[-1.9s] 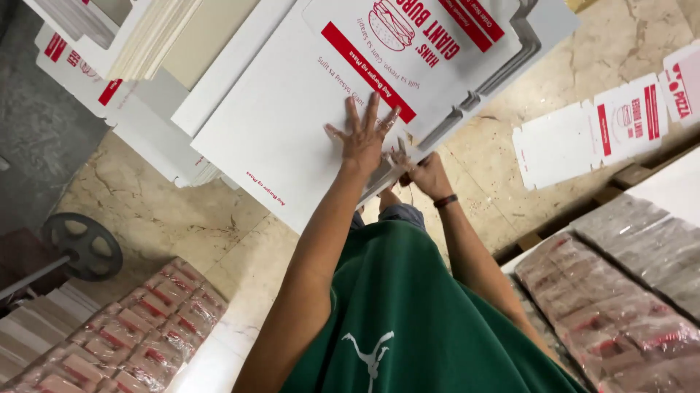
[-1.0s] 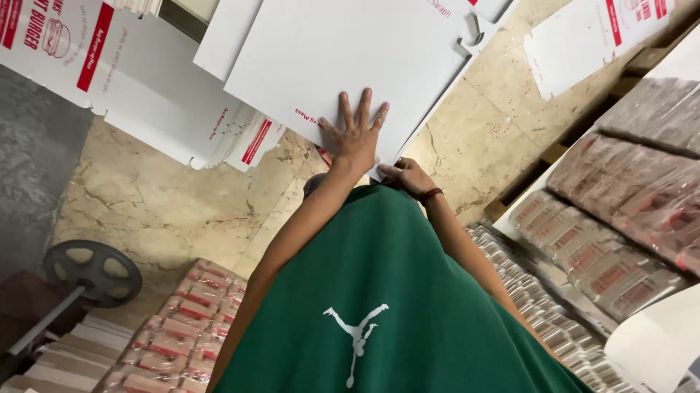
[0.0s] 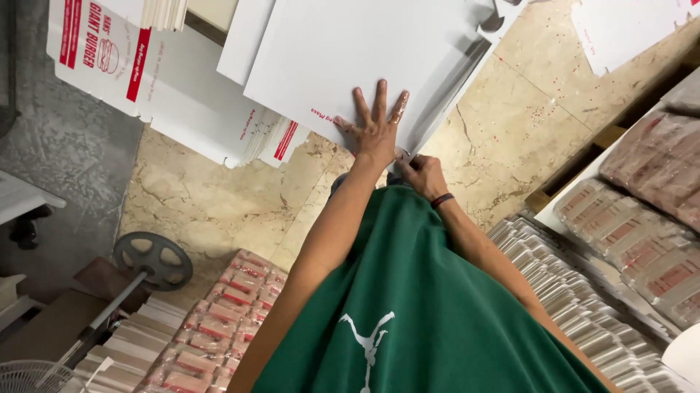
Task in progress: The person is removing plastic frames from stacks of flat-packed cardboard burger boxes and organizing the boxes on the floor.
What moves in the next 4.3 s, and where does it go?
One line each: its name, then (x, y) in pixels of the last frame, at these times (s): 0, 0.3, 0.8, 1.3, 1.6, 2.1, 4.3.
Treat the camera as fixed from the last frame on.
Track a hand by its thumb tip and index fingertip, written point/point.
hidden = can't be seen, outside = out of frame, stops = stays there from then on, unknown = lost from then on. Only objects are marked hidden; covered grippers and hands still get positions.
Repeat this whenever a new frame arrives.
stack of printed burger box blanks: (366, 49) (366, 49) (366, 49) (366, 49) (366, 49) (366, 49) (443, 8)
bunch of white cardboard trim frames: (488, 38) (495, 49) (502, 32) (502, 41) (504, 23) (504, 36) outside
left hand: (389, 154)/(406, 96) (385, 152)/(406, 98) (370, 149)/(394, 94) (354, 137)/(355, 73) (358, 138)/(347, 64) (357, 101)/(345, 59) (416, 131)/(404, 121)
right hand: (397, 164)/(407, 176) (394, 161)/(402, 173) (387, 169)/(392, 180) (388, 167)/(385, 177) (373, 181)/(385, 206) (393, 179)/(404, 191) outside

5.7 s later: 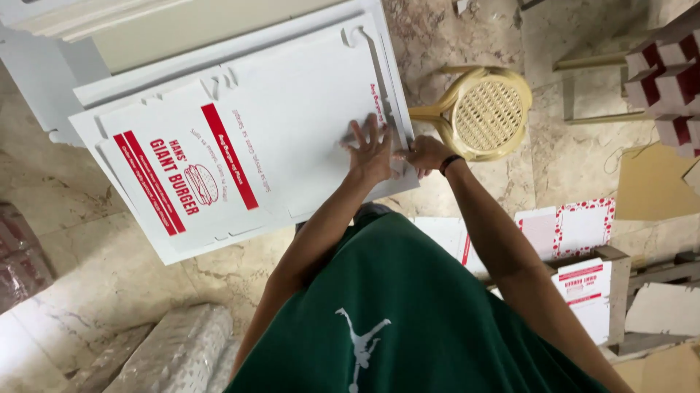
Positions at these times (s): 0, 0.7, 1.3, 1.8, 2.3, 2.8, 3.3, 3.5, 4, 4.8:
bunch of white cardboard trim frames: (293, 224) (292, 220) (300, 224) (292, 219) (283, 221) (333, 211) (300, 219) (301, 221) (296, 215) (283, 217)
left hand: (396, 176)/(389, 127) (388, 176)/(388, 132) (397, 180)/(388, 131) (369, 180)/(379, 133) (366, 165)/(383, 129) (360, 172)/(370, 136) (278, 206)/(287, 160) (284, 213)/(292, 161) (283, 205)/(290, 159) (269, 205)/(300, 196)
right hand: (400, 157)/(408, 165) (402, 175)/(391, 178) (402, 179)/(396, 196) (392, 172)/(393, 202) (389, 168)/(386, 188) (401, 181)/(397, 192) (294, 231)/(292, 207) (295, 211)/(289, 226) (290, 208)/(280, 224) (261, 209)/(269, 238)

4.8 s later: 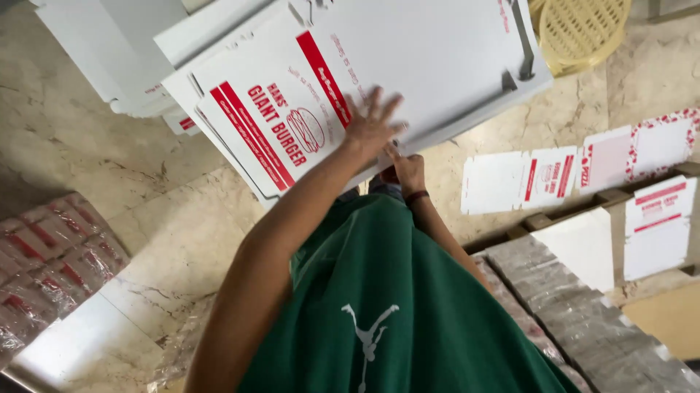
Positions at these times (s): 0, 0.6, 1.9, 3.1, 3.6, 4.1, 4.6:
bunch of white cardboard trim frames: (402, 151) (403, 146) (389, 162) (386, 135) (372, 64) (418, 126) outside
left hand: (373, 143)/(406, 129) (375, 146)/(402, 128) (261, 205)/(260, 206) (186, 182)/(191, 189) (8, 154)/(9, 149) (95, 200)/(113, 230) outside
right hand: (377, 145)/(388, 175) (389, 152)/(390, 159) (520, 72)/(522, 67) outside outside outside unknown

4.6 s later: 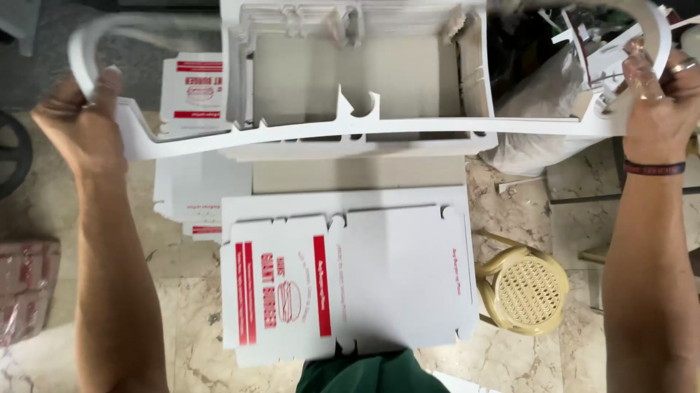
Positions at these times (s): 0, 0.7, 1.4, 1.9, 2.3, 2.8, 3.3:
stack of printed burger box blanks: (348, 282) (348, 282) (348, 282) (356, 275) (357, 268) (345, 278) (351, 273)
bunch of white cardboard trim frames: (359, 126) (352, 152) (353, 147) (353, 147) (353, 147) (353, 147) hidden
left hand: (119, 78)/(116, 85) (231, 110)/(198, 96) (244, 171)/(226, 122) (243, 304)/(218, 285) (245, 307)/(225, 287) (246, 318)/(222, 302) (235, 315)/(220, 302)
right hand: (632, 55)/(634, 50) (492, 118)/(501, 117) (456, 160)/(466, 134) unknown

